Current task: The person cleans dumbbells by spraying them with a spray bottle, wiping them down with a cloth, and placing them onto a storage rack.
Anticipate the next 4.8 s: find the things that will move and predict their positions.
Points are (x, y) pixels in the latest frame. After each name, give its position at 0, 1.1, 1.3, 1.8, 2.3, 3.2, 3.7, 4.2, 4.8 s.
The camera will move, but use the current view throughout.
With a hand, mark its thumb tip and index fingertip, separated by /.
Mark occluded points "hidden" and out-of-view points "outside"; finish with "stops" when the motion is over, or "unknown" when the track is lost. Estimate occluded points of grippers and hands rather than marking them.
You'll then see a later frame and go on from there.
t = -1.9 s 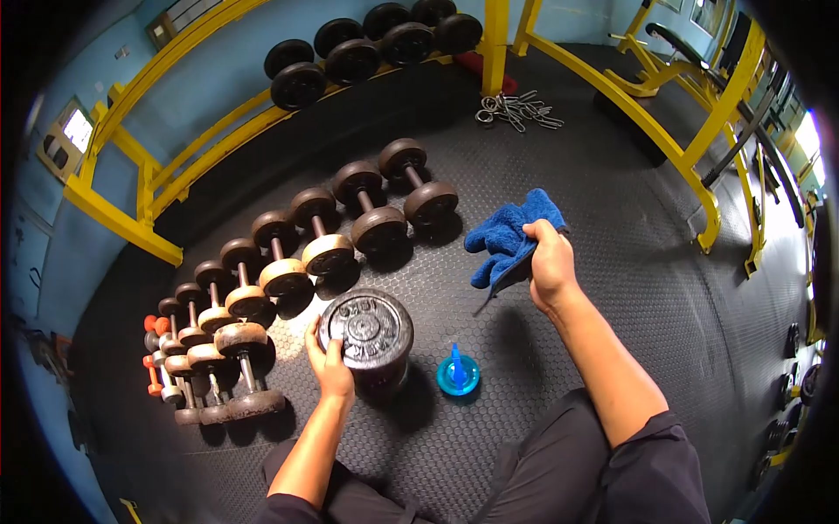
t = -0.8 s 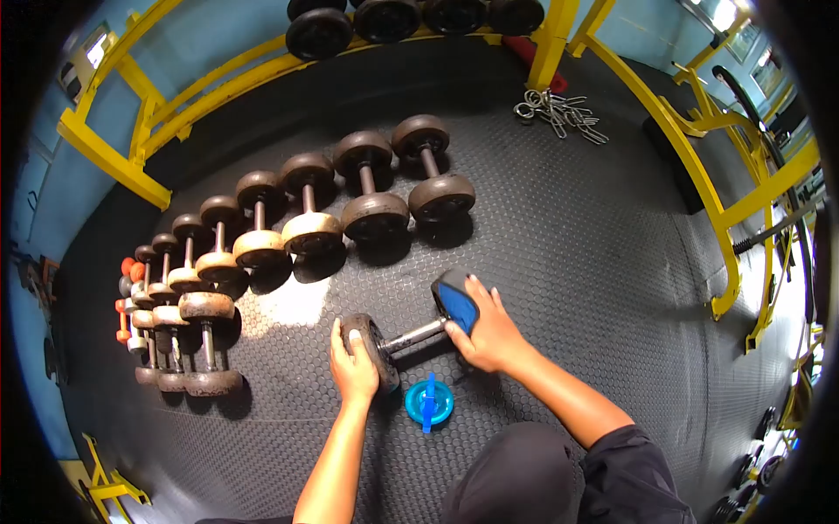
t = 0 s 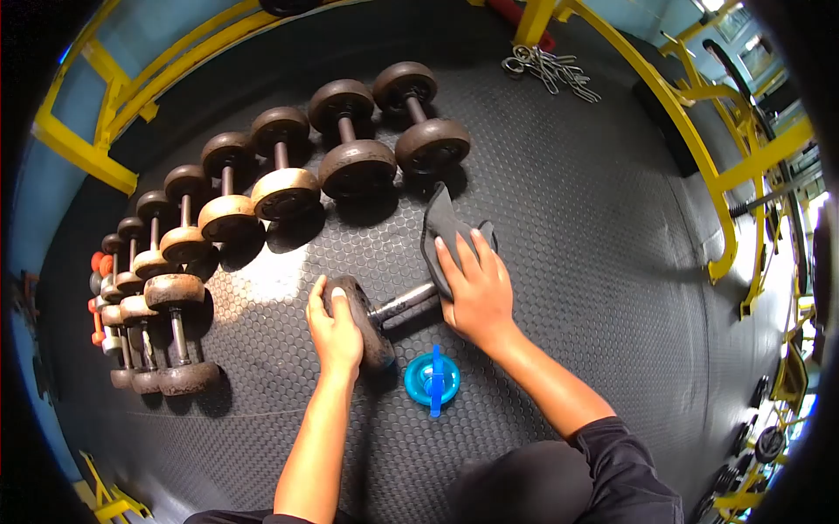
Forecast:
black dumbbell with chrome handle: (402, 304) (389, 337) (399, 325) (387, 326) (392, 346) (382, 335) (411, 305) (414, 306) (427, 313)
blue and grey cloth: (451, 238) (352, 324) (352, 309) (329, 320) (401, 288) (410, 274) (346, 321) (414, 360) (381, 327)
blue spray bottle: (433, 380) (433, 380) (433, 380) (433, 380) (433, 380) (384, 394) (297, 380) stops
left hand: (338, 290)/(323, 279) (327, 337)/(342, 311) (331, 333)/(341, 307) (299, 308)/(333, 287) (323, 342)/(329, 310) (392, 406)/(371, 392) (291, 415)/(248, 408) (334, 305)/(317, 286) (354, 349)/(340, 320)
right hand: (447, 295)/(440, 247) (314, 312)/(334, 312) (332, 308)/(334, 307) (328, 336)/(320, 303) (410, 275)/(384, 283) (429, 262)/(394, 246) (352, 367)/(335, 334) (402, 387)/(399, 364) (334, 285)/(343, 303)

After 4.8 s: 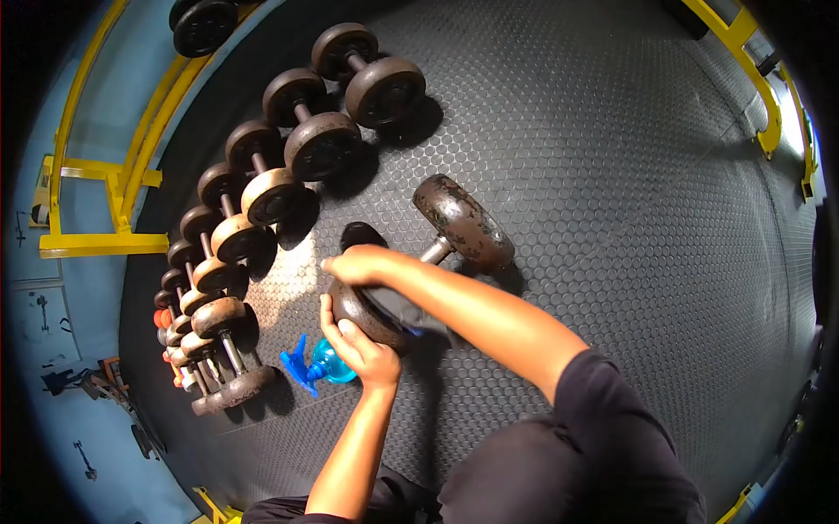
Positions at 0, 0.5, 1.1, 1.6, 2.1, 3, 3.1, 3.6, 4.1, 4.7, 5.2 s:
black dumbbell with chrome handle: (422, 265) (403, 244) (407, 254) (395, 273) (408, 262) (397, 267) (397, 264) (410, 269) (399, 269) (399, 259) (399, 259)
blue and grey cloth: (387, 291) (395, 293) (407, 288) (461, 211) (469, 188) (458, 240) (405, 270) (444, 270) (450, 284) (487, 315) (487, 315)
left hand: (342, 324)/(328, 298) (307, 268)/(314, 252) (318, 287)/(317, 267) (323, 297)/(316, 280) (332, 301)/(317, 283) (325, 296)/(315, 278) (325, 298)/(316, 280) (334, 307)/(321, 286) (328, 302)/(317, 282) (300, 489)/(302, 461) (102, 345)/(110, 325)
right hand: (321, 265)/(345, 278) (375, 343)/(376, 290) (397, 319)/(382, 300) (456, 281)/(437, 234) (426, 234)/(410, 204) (442, 323)/(449, 299) (412, 357)/(362, 300) (427, 254)/(430, 245) (443, 331)/(421, 295) (388, 431)/(414, 410) (394, 269)/(412, 293)

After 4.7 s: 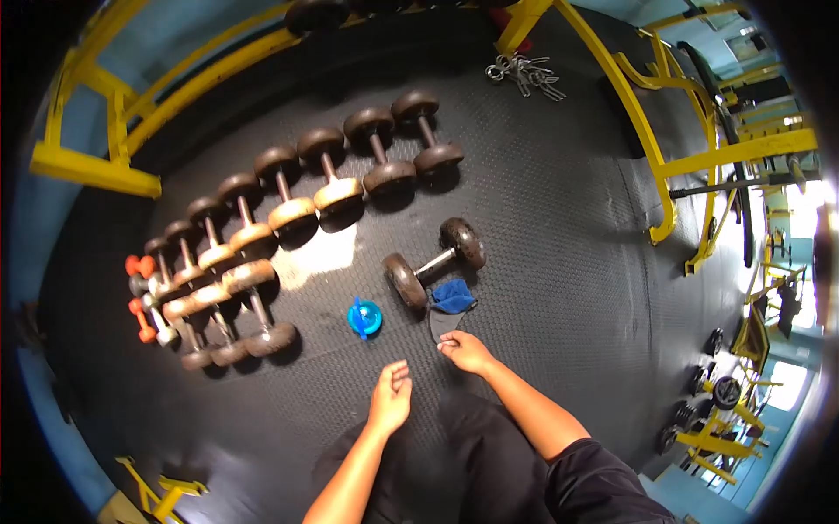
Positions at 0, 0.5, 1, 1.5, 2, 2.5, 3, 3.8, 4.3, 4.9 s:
black dumbbell with chrome handle: (435, 263) (435, 263) (432, 265) (389, 277) (293, 173) (226, 63) (241, 31) (259, 22) stops
left hand: (406, 381)/(403, 365) (318, 298)/(320, 283) (304, 254)/(310, 245) outside outside outside outside outside outside (150, 1)/outside
right hand: (438, 347)/(442, 340) (445, 270)/(439, 281) (434, 246)/(436, 255) (385, 258)/(388, 263) (288, 165)/(288, 166) (217, 63)/(219, 66) (233, 28)/(238, 32) (255, 16)/(264, 16) (248, 21)/(259, 15) outside

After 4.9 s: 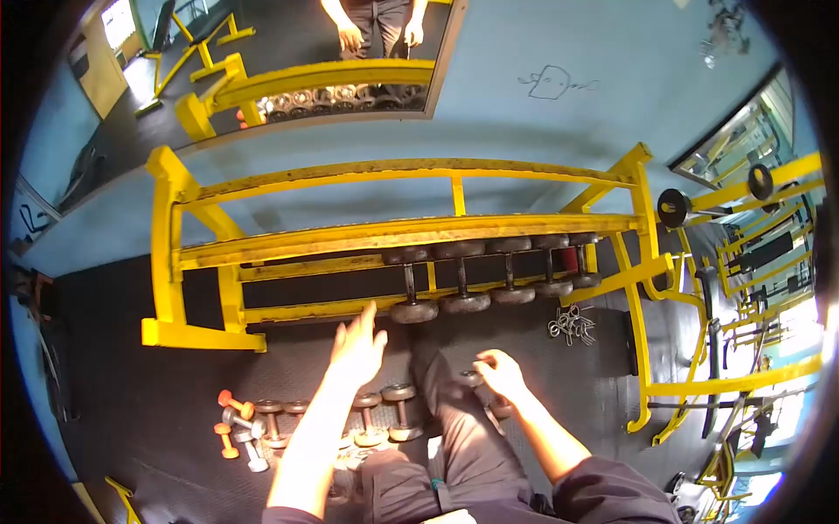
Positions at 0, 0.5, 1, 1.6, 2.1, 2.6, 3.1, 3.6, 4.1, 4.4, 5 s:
worn dark dumbbell: (367, 476) (367, 476) (367, 476) (367, 476) (367, 476) (371, 483) (386, 495) (385, 494) (381, 495) (378, 494) (385, 490)
left hand: (384, 339)/(371, 307) (362, 511)/(349, 500) outside outside (360, 504)/(361, 490) (371, 512)/(368, 501) (382, 494)/(374, 488) (381, 490)/(372, 485) (378, 488)/(371, 485) (379, 488)/(368, 484) (429, 519)/(428, 513)
right hand: (476, 366)/(480, 360) (504, 472)/(505, 467) (480, 515)/(480, 513) outside (383, 503)/(379, 490) (389, 507)/(385, 499) (386, 496)/(390, 482) (387, 485)/(390, 480) (388, 486)/(391, 481) (389, 487)/(390, 481) (476, 483)/(488, 476)

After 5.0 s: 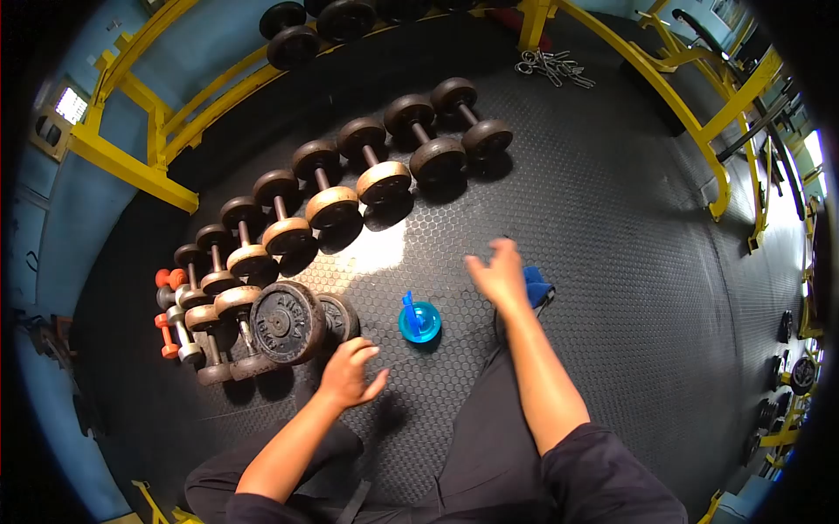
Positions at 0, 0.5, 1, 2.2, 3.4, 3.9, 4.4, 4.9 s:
blue and grey cloth: (534, 290) (521, 301) (470, 262) (471, 239) (277, 310) (279, 329) (272, 333) (316, 333)
blue spray bottle: (418, 320) (420, 326) (363, 396) (423, 303) (401, 298) stops
left hand: (386, 374)/(370, 345) (425, 319)/(402, 292) (348, 380)/(319, 365) (430, 294)/(408, 274) (226, 326)/(253, 305) (213, 312)/(246, 299) (191, 326)/(219, 307) (215, 317)/(245, 306)
right hand: (471, 260)/(494, 243) (538, 276)/(544, 291) (480, 244)/(480, 247) (504, 220)/(477, 217) (263, 360)/(260, 323) (290, 390)/(286, 367) (241, 317)/(260, 308) (316, 317)/(332, 298)

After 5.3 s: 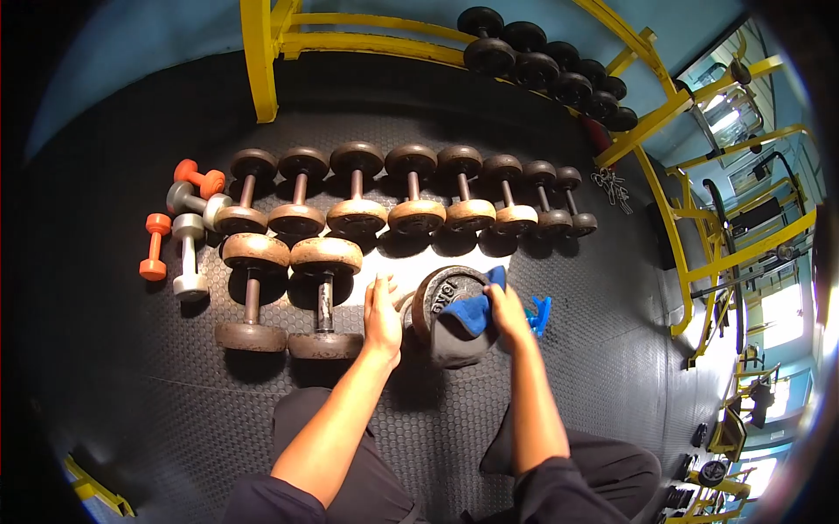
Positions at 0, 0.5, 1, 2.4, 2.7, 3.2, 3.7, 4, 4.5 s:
blue and grey cloth: (467, 324) (450, 292) (495, 333) hidden (585, 384) (529, 312) (498, 313) (503, 351) (550, 328)
blue spray bottle: (534, 317) (534, 317) (534, 317) (525, 369) (506, 372) stops
worn dark dumbbell: (446, 308) (446, 308) (446, 308) (500, 300) (500, 298) (501, 301) (502, 301) (480, 324) (497, 313)
left hand: (375, 276)/(390, 273) (350, 277)/(364, 268) (441, 321)/(413, 289) (557, 305)/(558, 283) (558, 308)/(554, 290) (443, 315)/(469, 326) (452, 304)/(471, 301) (431, 335)/(457, 332) (504, 316)/(491, 307)
right hand: (489, 287)/(485, 291) (413, 353)/(418, 339) (516, 381)/(519, 372) (562, 363)/(569, 354) (579, 367)/(593, 357) (504, 301)/(521, 289) (471, 290)/(483, 285) (474, 336)/(482, 304) (537, 305)/(517, 280)

